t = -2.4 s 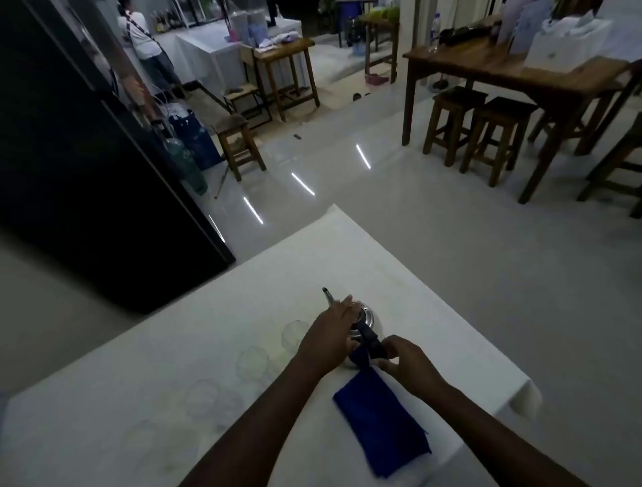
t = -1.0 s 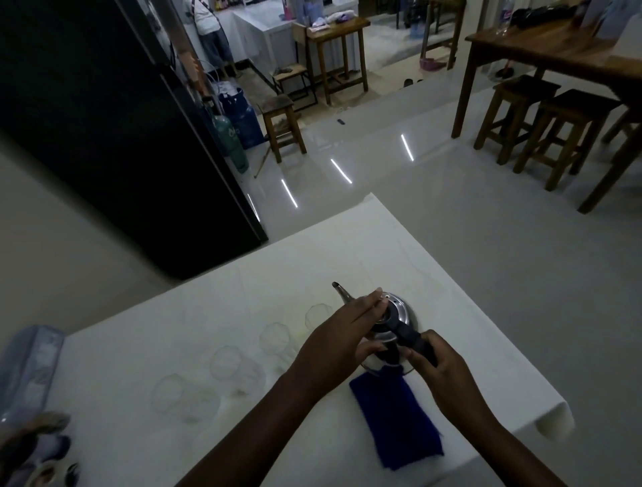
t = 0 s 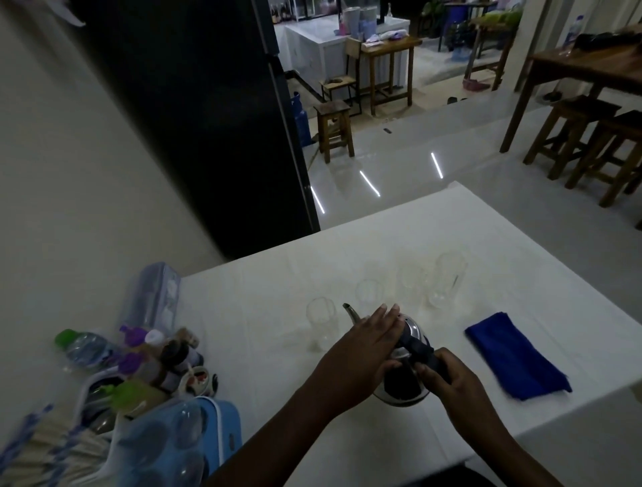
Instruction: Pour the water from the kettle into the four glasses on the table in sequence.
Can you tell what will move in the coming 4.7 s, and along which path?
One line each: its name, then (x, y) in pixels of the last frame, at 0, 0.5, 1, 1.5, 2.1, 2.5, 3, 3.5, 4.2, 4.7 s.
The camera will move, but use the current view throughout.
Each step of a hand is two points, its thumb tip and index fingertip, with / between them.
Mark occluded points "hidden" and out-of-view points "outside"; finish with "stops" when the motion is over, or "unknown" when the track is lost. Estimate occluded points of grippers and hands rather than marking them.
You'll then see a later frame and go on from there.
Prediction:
steel kettle with black handle: (401, 362) (381, 353) (375, 348) (374, 343) (376, 343) stops
left hand: (400, 356)/(403, 314) (377, 350)/(379, 311) (368, 341)/(369, 304) (367, 337)/(366, 299) (368, 336)/(366, 298) (369, 333)/(366, 295) (369, 333)/(366, 296) (369, 333)/(365, 294) stops
right hand: (415, 367)/(420, 375) (394, 356)/(400, 363) (385, 346)/(392, 353) (382, 341)/(387, 346) (382, 340)/(386, 344) (383, 337)/(388, 339) (383, 337)/(388, 340) (381, 333)/(386, 335) (377, 331)/(382, 331) (376, 328)/(380, 327)

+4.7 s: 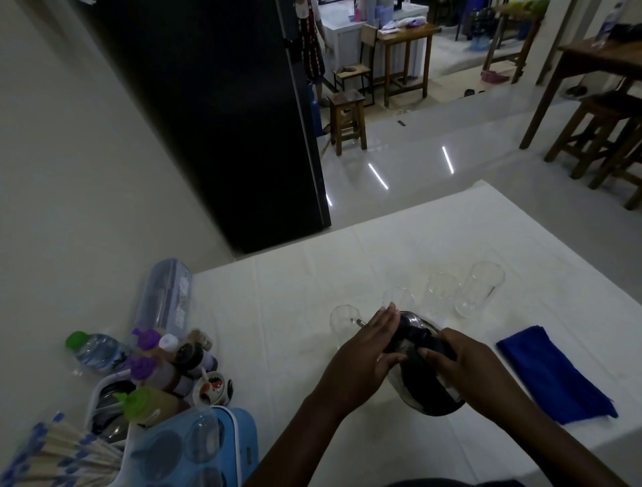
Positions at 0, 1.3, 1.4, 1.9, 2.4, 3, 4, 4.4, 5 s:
steel kettle with black handle: (421, 362) (475, 361) (488, 357) (503, 337) (489, 335) (488, 330) (491, 330) (494, 330) (497, 327)
left hand: (404, 350)/(399, 306) (470, 347)/(470, 305) (483, 341)/(479, 300) (490, 323)/(484, 283) (472, 323)/(467, 285) (468, 320)/(462, 281) (470, 319)/(462, 280) (471, 319)/(463, 279) (473, 316)/(465, 276)
right hand: (418, 349)/(425, 350) (491, 360)/(493, 365) (503, 355)/(506, 359) (511, 330)/(519, 336) (491, 326)/(500, 328) (487, 320)/(495, 321) (486, 320)/(492, 316) (490, 319)/(493, 312) (492, 312)/(498, 308)

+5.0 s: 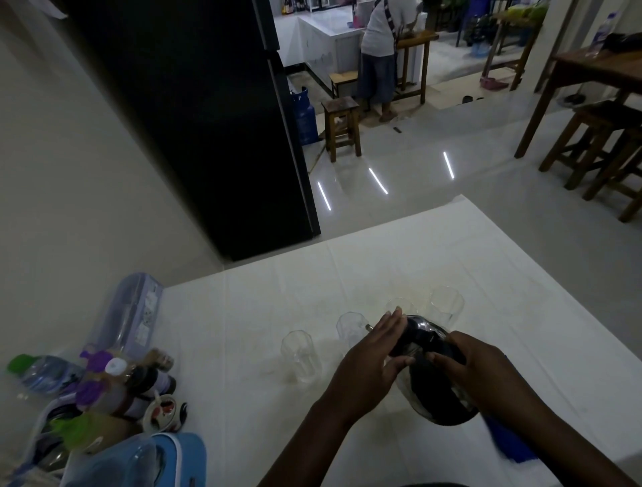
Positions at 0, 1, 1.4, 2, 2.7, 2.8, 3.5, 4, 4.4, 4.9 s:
steel kettle with black handle: (432, 369) (431, 371) (431, 373) (475, 363) (486, 353) (486, 352) (486, 352) (487, 352) (488, 349) (487, 346)
left hand: (411, 354)/(406, 310) (410, 356)/(405, 313) (418, 360)/(418, 316) (462, 346)/(462, 306) (463, 335)/(460, 298) (463, 334)/(460, 297) (462, 333)/(458, 296) (461, 334)/(458, 297) (461, 331)/(457, 295) (460, 330)/(455, 293)
right hand: (428, 353)/(433, 348) (425, 358)/(428, 352) (437, 368)/(446, 376) (485, 359)/(497, 369) (483, 340)/(495, 344) (483, 339)/(492, 342) (479, 336)/(486, 338) (479, 336)/(490, 336) (479, 334)/(486, 330) (477, 330)/(486, 328)

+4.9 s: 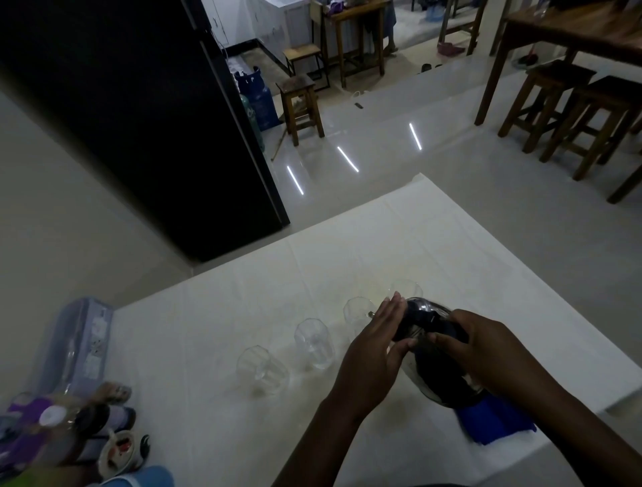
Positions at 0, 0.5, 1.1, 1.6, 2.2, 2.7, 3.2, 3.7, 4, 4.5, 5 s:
steel kettle with black handle: (438, 351) (438, 347) (438, 348) (437, 350) (461, 348) (511, 327) (510, 317) (507, 314) (506, 313) (511, 314) (512, 311)
left hand: (412, 335)/(405, 295) (413, 331)/(404, 292) (412, 332)/(403, 293) (413, 333)/(407, 293) (442, 331)/(442, 292) (488, 313)/(479, 273) (480, 304)/(468, 268) (477, 300)/(463, 266) stops
right hand: (427, 335)/(434, 336) (427, 331)/(429, 325) (426, 329)/(431, 327) (431, 338)/(439, 341) (467, 345)/(485, 358) (514, 319)/(535, 328) (504, 303)/(517, 305) (497, 297)/(498, 292) (497, 297)/(494, 292) (497, 296)/(504, 292) (498, 293)/(498, 289)

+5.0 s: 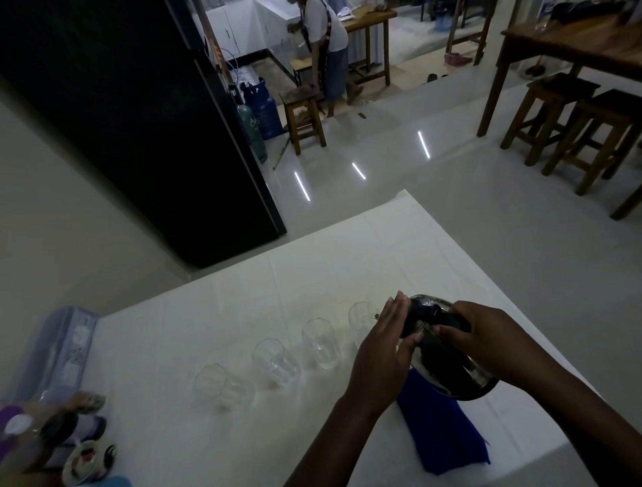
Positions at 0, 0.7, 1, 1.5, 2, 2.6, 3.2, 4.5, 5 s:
steel kettle with black handle: (447, 345) (449, 344) (448, 342) (448, 341) (451, 340) (449, 344) (442, 356) (425, 318) (426, 316)
left hand: (418, 329)/(407, 294) (418, 328)/(406, 293) (416, 327)/(404, 291) (416, 327)/(403, 291) (418, 325)/(405, 289) (417, 328)/(404, 292) (429, 343)/(419, 303) (417, 319)/(438, 292) (422, 330)/(435, 302)
right hand: (434, 326)/(436, 321) (432, 323)/(434, 318) (430, 320)/(435, 318) (427, 320)/(436, 320) (429, 319)/(439, 320) (430, 325)/(438, 324) (441, 346)/(451, 351) (440, 331)/(441, 338) (443, 349)/(451, 335)

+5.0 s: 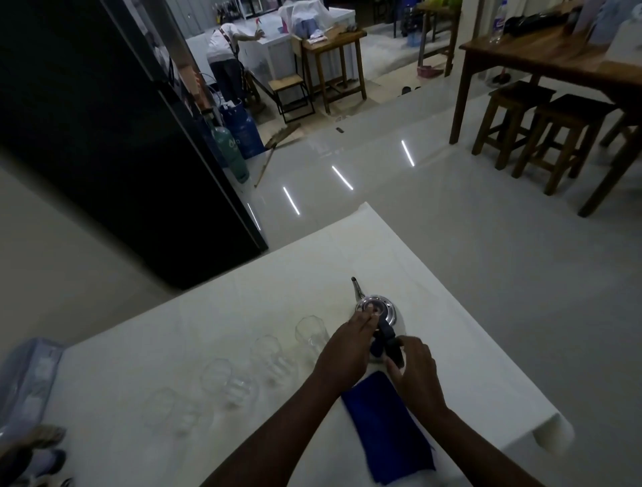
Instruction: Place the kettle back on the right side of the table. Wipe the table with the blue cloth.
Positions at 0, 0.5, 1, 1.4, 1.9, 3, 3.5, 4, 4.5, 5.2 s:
blue cloth: (387, 429) (378, 425) (381, 422) (341, 429) (332, 440) (314, 428) (315, 428) (292, 457) (222, 467) outside
left hand: (363, 341)/(374, 313) (348, 420)/(348, 398) (309, 454)/(309, 432) (275, 466)/(277, 442) (264, 468)/(261, 443) (240, 467)/(240, 441) (238, 466)/(236, 441) outside/(209, 476) outside/(169, 486) outside
right hand: (385, 359)/(392, 344) (378, 438)/(379, 402) (360, 425)/(358, 398) (321, 432)/(318, 409) (324, 456)/(302, 426) (309, 455)/(289, 412) (309, 460)/(289, 418) (286, 483)/(260, 446) outside/(192, 457) outside

